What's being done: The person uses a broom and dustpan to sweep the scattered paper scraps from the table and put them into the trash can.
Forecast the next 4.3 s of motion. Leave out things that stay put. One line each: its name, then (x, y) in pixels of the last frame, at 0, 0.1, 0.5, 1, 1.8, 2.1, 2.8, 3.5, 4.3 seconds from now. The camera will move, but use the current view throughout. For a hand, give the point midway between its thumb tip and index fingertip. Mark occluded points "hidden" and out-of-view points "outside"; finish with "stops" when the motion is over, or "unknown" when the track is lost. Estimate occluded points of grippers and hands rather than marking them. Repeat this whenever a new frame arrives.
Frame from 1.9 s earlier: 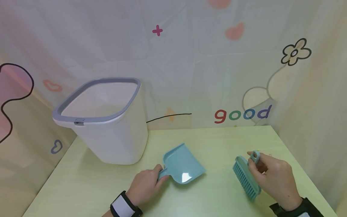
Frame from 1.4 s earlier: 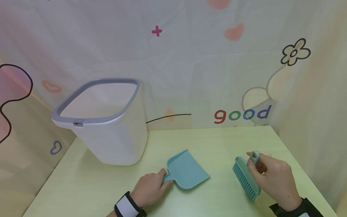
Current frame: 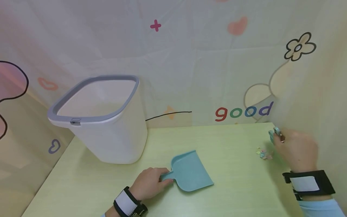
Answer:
teal hand broom: (274, 137) (271, 137) (250, 139) (224, 155) (244, 161) (232, 162) (221, 146) (203, 163) (227, 172)
pile of colorful paper scraps: (264, 154) (264, 154) (264, 154) (264, 154) (264, 154) (264, 154) (264, 154) (203, 168) (189, 183)
right hand: (272, 136) (269, 137) (246, 137) (219, 149) (241, 142) (229, 143) (222, 147) (209, 157) (222, 149)

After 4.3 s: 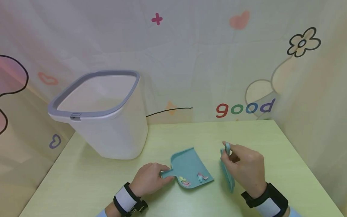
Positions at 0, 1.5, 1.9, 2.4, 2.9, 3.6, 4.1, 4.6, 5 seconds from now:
teal dustpan: (190, 168) (190, 168) (191, 168) (191, 166) (182, 148) (125, 80) (97, 73) (107, 85) (103, 73)
teal hand broom: (227, 168) (243, 149) (250, 148) (248, 149) stops
pile of colorful paper scraps: (192, 180) (192, 180) (192, 180) (189, 176) (182, 161) (134, 100) (102, 92) hidden hidden
left hand: (175, 170) (175, 170) (175, 170) (174, 170) (166, 157) (114, 103) (88, 95) (95, 101) (94, 98)
right hand: (222, 146) (243, 132) (252, 129) (249, 129) stops

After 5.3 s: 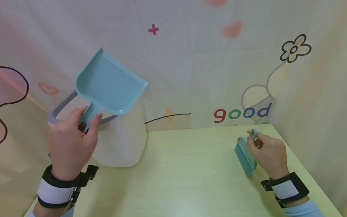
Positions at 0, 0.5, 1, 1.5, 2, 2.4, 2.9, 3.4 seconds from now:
teal dustpan: (110, 84) (166, 133) (188, 166) (191, 169) (192, 172) (197, 172) stops
teal hand broom: (246, 154) (246, 154) (245, 154) (243, 155) (203, 164) (198, 171) stops
left hand: (103, 113) (153, 154) (175, 174) (180, 181) (190, 190) stops
right hand: (246, 134) (246, 134) (246, 134) (238, 139) (199, 169) (191, 180) (191, 189) (194, 186)

